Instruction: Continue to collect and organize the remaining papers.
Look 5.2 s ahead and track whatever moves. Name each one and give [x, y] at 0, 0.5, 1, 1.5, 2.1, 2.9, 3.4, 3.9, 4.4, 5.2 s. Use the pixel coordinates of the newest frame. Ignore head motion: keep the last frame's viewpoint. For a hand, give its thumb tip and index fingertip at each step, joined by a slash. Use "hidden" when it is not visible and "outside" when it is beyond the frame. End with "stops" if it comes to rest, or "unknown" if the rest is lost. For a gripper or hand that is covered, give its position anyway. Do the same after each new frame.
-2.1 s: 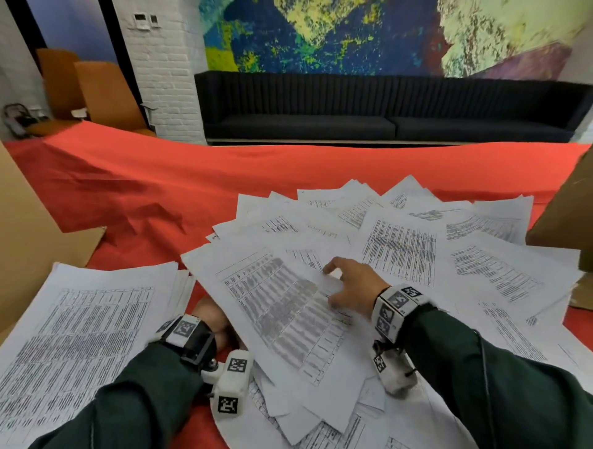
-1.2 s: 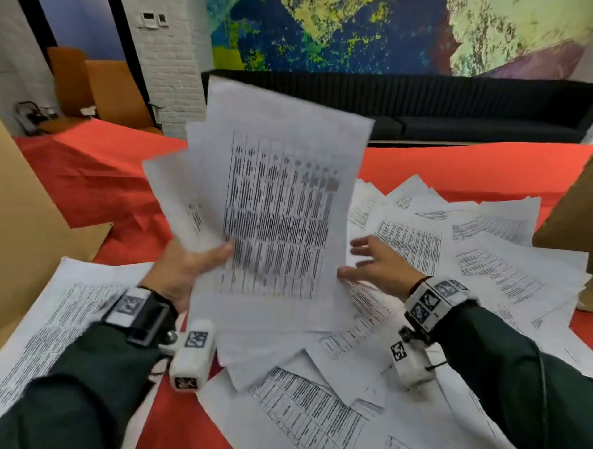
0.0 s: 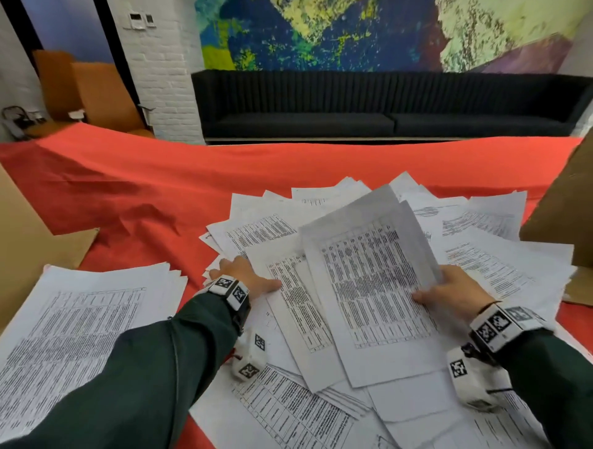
bundle of printed sheets: [372, 287] [373, 232] [377, 143] [372, 222] [361, 237] [368, 237] [168, 250] [67, 367] [89, 369] [90, 339]
single printed sheet: hidden hidden hidden hidden hidden hidden [279, 253] [267, 249] [265, 249] [324, 185]
left hand: [285, 283]/[248, 270] [281, 221]/[290, 225] [328, 168]/[314, 149] [318, 158]/[304, 145] [328, 203]/[315, 207] [324, 228]/[315, 235] [137, 237]/[126, 242] [32, 361]/[16, 361] [141, 317]/[116, 281] [239, 325]/[222, 321]
right hand: [410, 294]/[413, 288] [409, 241]/[397, 239] [405, 170]/[452, 139] [436, 162]/[458, 146] [417, 211]/[412, 219] [423, 227]/[420, 228] [348, 273]/[345, 269] [261, 320]/[275, 273] [278, 312]/[277, 283] [404, 197]/[397, 198]

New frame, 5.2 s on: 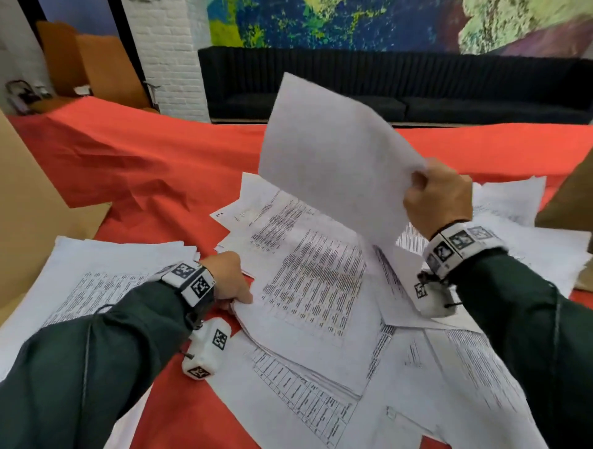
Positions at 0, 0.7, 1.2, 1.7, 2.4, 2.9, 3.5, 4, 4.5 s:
bundle of printed sheets marked IT: hidden hidden hidden [314, 241] [312, 260] [308, 237] [355, 183] [346, 210] [348, 190]
single printed sheet: [338, 162] [413, 215] [404, 220] hidden hidden hidden hidden hidden hidden
left hand: [249, 299]/[232, 295] [362, 289]/[353, 276] [360, 288]/[369, 266] [304, 249]/[287, 256] [291, 251]/[280, 262] [281, 252]/[272, 252] [316, 183]/[301, 174] [311, 201]/[301, 192] [320, 189]/[301, 175]
right hand: [420, 176]/[413, 177] [410, 259]/[391, 248] [397, 262]/[392, 250] [356, 308]/[341, 271] [350, 277]/[327, 262] [342, 250]/[357, 231] [404, 170]/[419, 165] [397, 205]/[399, 184] [412, 178]/[413, 173]

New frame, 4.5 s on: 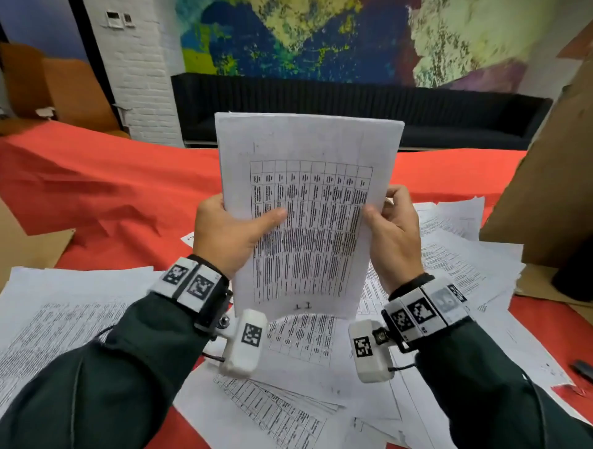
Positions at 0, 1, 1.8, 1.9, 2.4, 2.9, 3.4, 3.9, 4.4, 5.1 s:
bundle of printed sheets marked IT: [304, 218] [67, 313] [58, 343] stops
bundle of printed sheets: hidden [292, 307] [290, 300] [293, 303] [302, 293] [294, 284] [327, 247] [330, 231] [332, 219] [324, 232]
left hand: [286, 214]/[268, 201] [48, 298]/[46, 296] [232, 328]/[207, 295] [255, 319]/[230, 296] [269, 296]/[250, 288] [265, 298]/[263, 292] [288, 277]/[287, 267] [308, 191]/[294, 182] [301, 203]/[295, 210] [294, 221]/[287, 227]
right hand: [366, 203]/[366, 199] [328, 299]/[327, 294] [288, 390]/[268, 311] [298, 373]/[275, 310] [375, 290]/[377, 286] [265, 327]/[271, 317] [349, 252]/[356, 234] [373, 206]/[379, 192] [381, 209]/[384, 199] [376, 235]/[374, 231]

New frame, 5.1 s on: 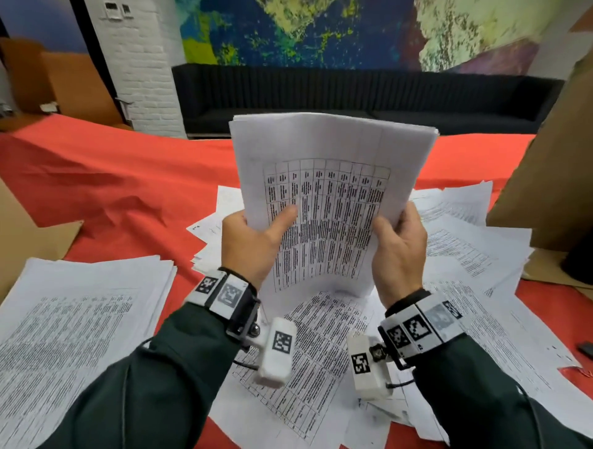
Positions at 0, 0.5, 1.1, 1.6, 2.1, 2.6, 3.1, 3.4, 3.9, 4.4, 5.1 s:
bundle of printed sheets: [324, 213] [295, 203] [36, 365] [52, 303] stops
bundle of printed sheets marked I.T: hidden hidden [267, 238] [267, 238] [277, 239] [277, 173] [302, 258] [330, 203] [368, 325] [367, 307] [355, 178]
left hand: [295, 205]/[288, 211] [266, 209]/[258, 216] [16, 352]/[3, 356] [216, 296]/[200, 268] [239, 265]/[215, 249] [217, 188]/[223, 186] [283, 233]/[286, 209] [270, 171]/[280, 145] [283, 326]/[252, 297] [276, 230]/[278, 234] [314, 156]/[308, 147]
right hand: [378, 218]/[376, 214] [350, 239]/[359, 235] [337, 294]/[341, 287] [330, 301]/[331, 294] [324, 302]/[324, 294] [318, 266]/[326, 241] [327, 228]/[318, 234] [382, 183]/[357, 174] [391, 269]/[397, 256] [408, 240]/[395, 238] [420, 149]/[469, 115]

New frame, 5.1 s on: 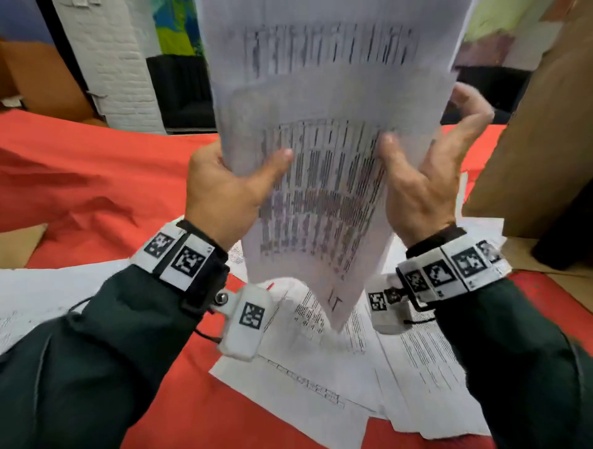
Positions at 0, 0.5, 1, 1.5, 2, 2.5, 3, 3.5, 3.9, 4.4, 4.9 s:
bundle of printed sheets marked I.T: [324, 176] [309, 210] [177, 198] outside [21, 374] [93, 321] stops
thick bundle of printed sheets: hidden hidden [327, 325] [327, 325] [327, 325] [352, 313] [370, 318] [340, 331] [340, 322] [320, 331] [323, 319]
left hand: [284, 153]/[277, 144] [285, 202]/[276, 191] [143, 198]/[134, 199] outside [36, 335]/outside [327, 292]/[303, 247] [325, 290]/[315, 280] [305, 303]/[303, 293] [303, 290]/[298, 283] [298, 284]/[290, 285] [291, 276]/[285, 280]
right hand: [392, 144]/[439, 109] [365, 195]/[364, 186] [319, 258]/[319, 256] [313, 287]/[319, 282] [317, 288]/[322, 274] [352, 312]/[372, 276] [421, 304]/[448, 269] [335, 314]/[356, 273] [372, 277]/[380, 266] [293, 293]/[323, 264] [333, 260]/[340, 263]

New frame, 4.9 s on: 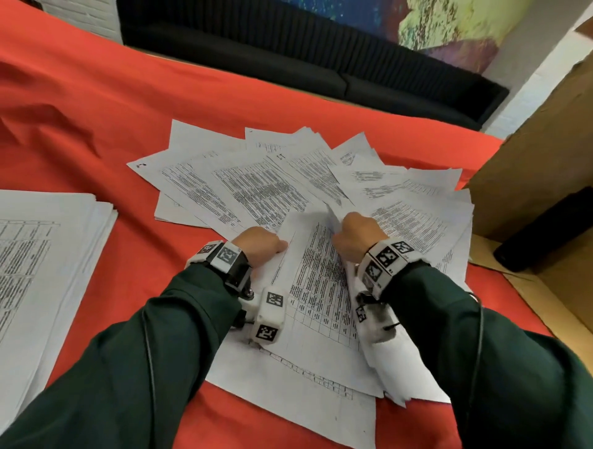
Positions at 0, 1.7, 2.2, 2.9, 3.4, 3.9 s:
thick bundle of printed sheets: [320, 292] hidden [407, 116] [388, 135] [378, 177] [361, 173]

